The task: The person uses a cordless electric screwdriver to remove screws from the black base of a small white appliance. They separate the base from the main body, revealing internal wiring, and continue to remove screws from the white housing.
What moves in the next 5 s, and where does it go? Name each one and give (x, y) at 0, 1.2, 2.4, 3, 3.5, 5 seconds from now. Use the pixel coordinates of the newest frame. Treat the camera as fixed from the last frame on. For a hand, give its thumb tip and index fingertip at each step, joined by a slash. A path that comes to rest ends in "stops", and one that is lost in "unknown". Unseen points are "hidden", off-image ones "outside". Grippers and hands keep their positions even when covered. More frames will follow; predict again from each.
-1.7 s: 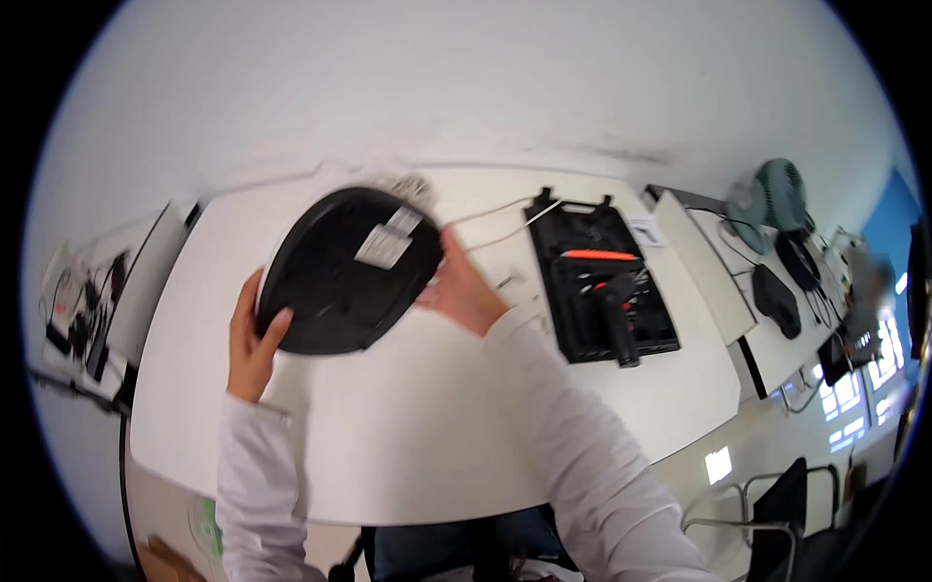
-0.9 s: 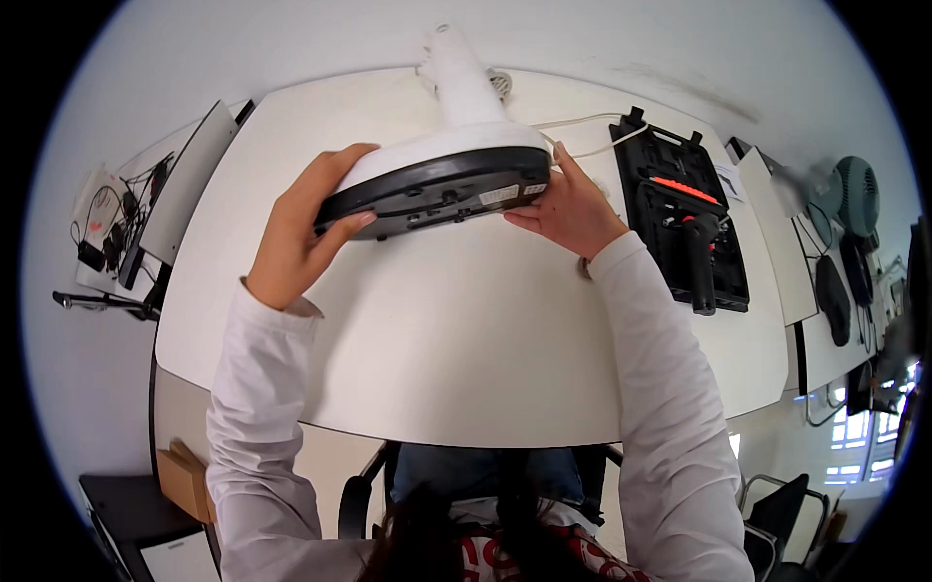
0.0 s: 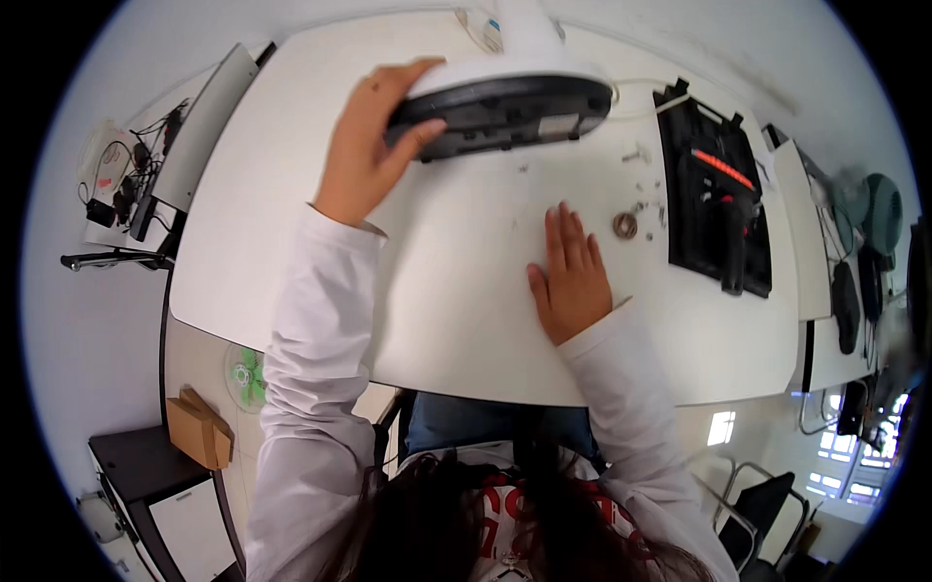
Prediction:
white fan body: (513, 55) (500, 46) (360, 57) (360, 65) (430, 81) (454, 94)
black base plate: (498, 118) (481, 106) (306, 114) (308, 117) (345, 105) (355, 111)
left hand: (434, 123)/(437, 65) (406, 111)/(380, 61) (301, 148)/(315, 143) (302, 162)/(316, 150) (299, 163)/(320, 150) (313, 170)/(331, 156)
right hand: (536, 270)/(561, 215) (481, 215)/(505, 168) (529, 161)/(577, 146) (512, 160)/(538, 128) (500, 339)/(482, 331) (511, 424)/(510, 411)

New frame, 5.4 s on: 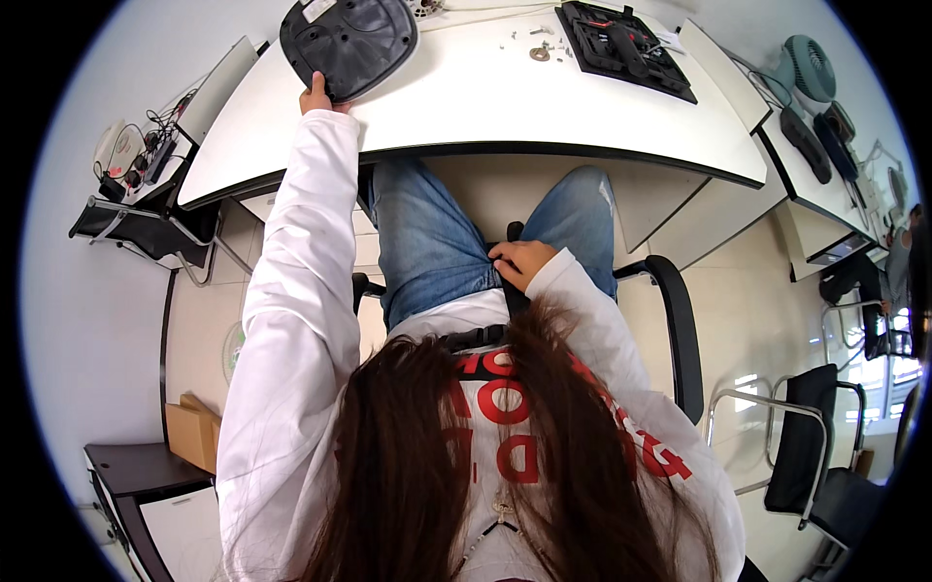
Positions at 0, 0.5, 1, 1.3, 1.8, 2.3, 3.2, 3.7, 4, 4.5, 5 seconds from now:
white fan body: (417, 15) outside outside outside outside outside outside outside (440, 5) (440, 11) (438, 13)
black base plate: (348, 42) (381, 45) (383, 51) (382, 48) (369, 47) (384, 34) (466, 9) (462, 21) (449, 34) (451, 39) (450, 43)
left hand: (314, 71)/(322, 77) (337, 77)/(329, 86) (343, 93)/(329, 92) (341, 102)/(316, 89) (334, 106)/(309, 90) (351, 60)/(326, 56) (424, 21)/outside (418, 31)/outside (399, 43)/(424, 14) (400, 46)/(427, 19) (401, 53)/(428, 24)
right hand: (497, 263)/(494, 254) (516, 269)/(509, 257) (494, 151)/(471, 146) (470, 89)/(475, 77) (447, 93)/(450, 60) (453, 71)/(455, 34) (492, 12)/(462, 20) (480, 18)/(453, 31) (461, 34)/(439, 45) (471, 49)/(444, 64) (482, 43)/(448, 56)

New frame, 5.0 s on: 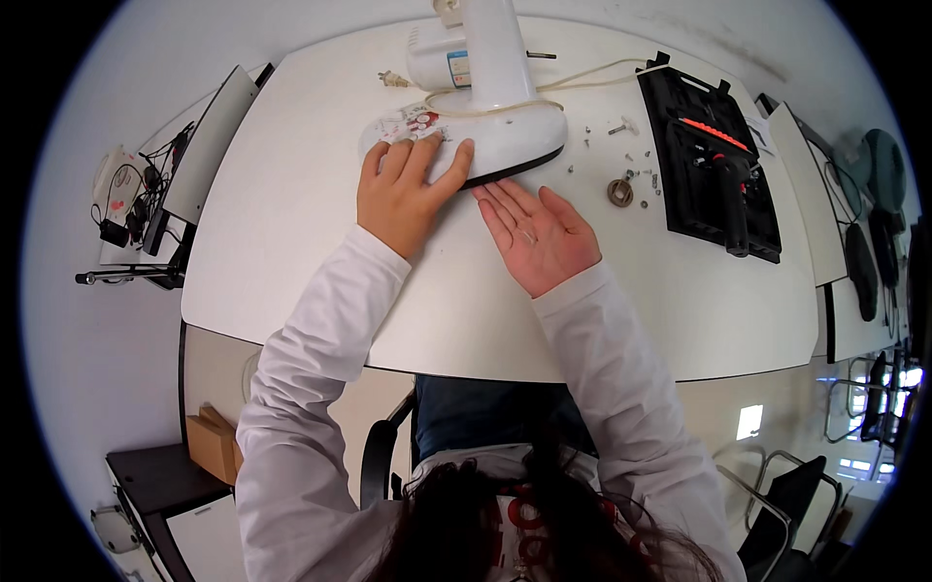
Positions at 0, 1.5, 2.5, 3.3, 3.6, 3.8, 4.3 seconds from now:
white fan body: (484, 113) hidden hidden (400, 0) (402, 3) (399, 18) (405, 50)
black base plate: (499, 173) (392, 56) (396, 68) (414, 90) (413, 92) (420, 101) (431, 128)
left hand: (427, 178)/(467, 139) (333, 80)/(315, 62) (332, 116)/(306, 97) (354, 150)/(321, 130) (352, 155)/(321, 137) (354, 159)/(326, 140) (358, 186)/(325, 138)
right hand: (547, 185)/(493, 178) (589, 147)/(592, 150) (489, 102)/(511, 59) (478, 118)/(505, 90) (483, 126)/(503, 101) (484, 132)/(506, 103) (488, 150)/(508, 108)

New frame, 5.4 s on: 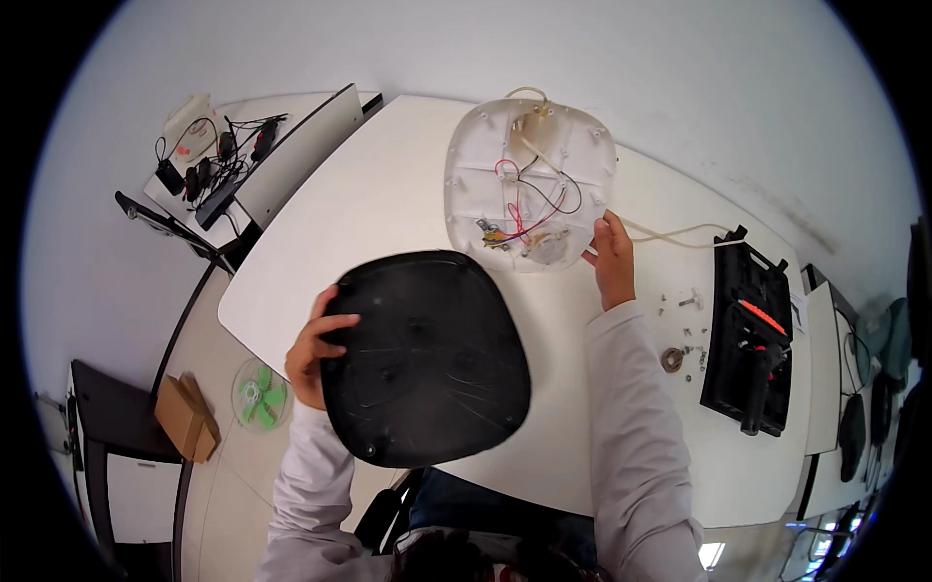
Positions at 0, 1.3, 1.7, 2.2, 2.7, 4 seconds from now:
white fan body: (530, 186) (554, 174) (563, 184) (547, 180) (520, 178) (572, 215)
black base plate: (424, 358) (382, 325) (379, 325) (354, 295) (357, 274) (357, 274)
left hand: (365, 352)/(337, 355) (364, 381)/(353, 321) (341, 371)/(330, 340) (294, 332)/(304, 305) (416, 232)/(438, 215) (445, 251)/(494, 256)
right hand: (598, 219)/(592, 208) (612, 215)/(609, 209) (616, 223)/(617, 217) (611, 221)/(605, 213) (604, 223)/(599, 209) (768, 380)/(787, 374)

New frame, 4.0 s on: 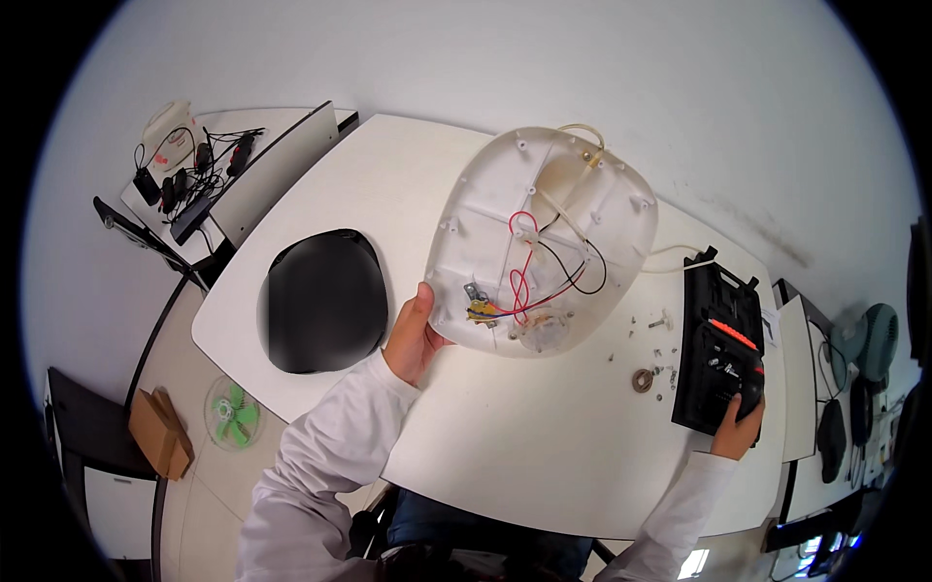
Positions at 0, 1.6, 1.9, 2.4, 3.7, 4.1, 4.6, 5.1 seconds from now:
white fan body: (542, 242) (538, 265) (537, 266) (536, 265) (532, 260) stops
black and red cordless screwdriver: (746, 387) (664, 347) (665, 346) (665, 342) (665, 319) (666, 313) stops
left hand: (416, 278)/(464, 282) (435, 306)/(459, 301) (436, 306)/(457, 292) (435, 306)/(452, 291) (452, 303)/(459, 299) stops
right hand: (740, 394)/(760, 387) (636, 412)/(673, 370) (636, 411)/(674, 365) (636, 409)/(674, 360) (659, 383)/(671, 338) (665, 374)/(665, 338) stops

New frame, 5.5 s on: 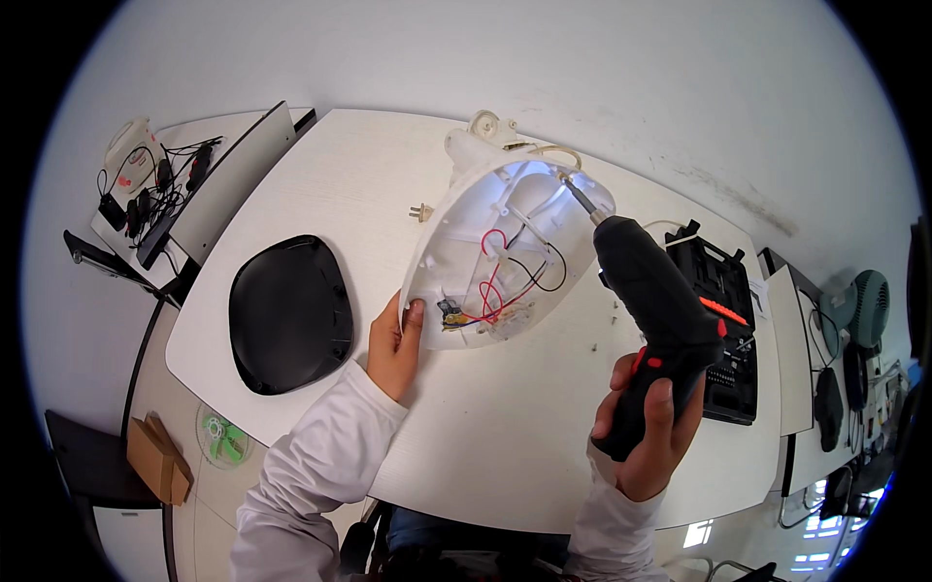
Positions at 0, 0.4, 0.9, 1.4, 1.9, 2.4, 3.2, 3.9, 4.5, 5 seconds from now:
black and red cordless screwdriver: (660, 308) (661, 311) (662, 311) (763, 367) (751, 391) (717, 372) (706, 371) (706, 371) (706, 371) (716, 359)
left hand: (419, 304)/(423, 286) (418, 303)/(424, 287) (418, 303)/(424, 288) (420, 303)/(427, 298) (406, 302)/(415, 298) (417, 302)/(425, 303) (425, 303)/(427, 299) (425, 305)/(428, 303) (424, 304)/(427, 305) (415, 301)/(423, 298)
right hand: (661, 376)/(661, 336) (661, 380)/(665, 333) (662, 380)/(666, 332) (747, 450)/(747, 379) (735, 413)/(770, 386) (711, 380)/(738, 351) (576, 190)/(592, 182) (579, 194)/(589, 185) (589, 211)/(601, 187) (694, 368)/(724, 368)

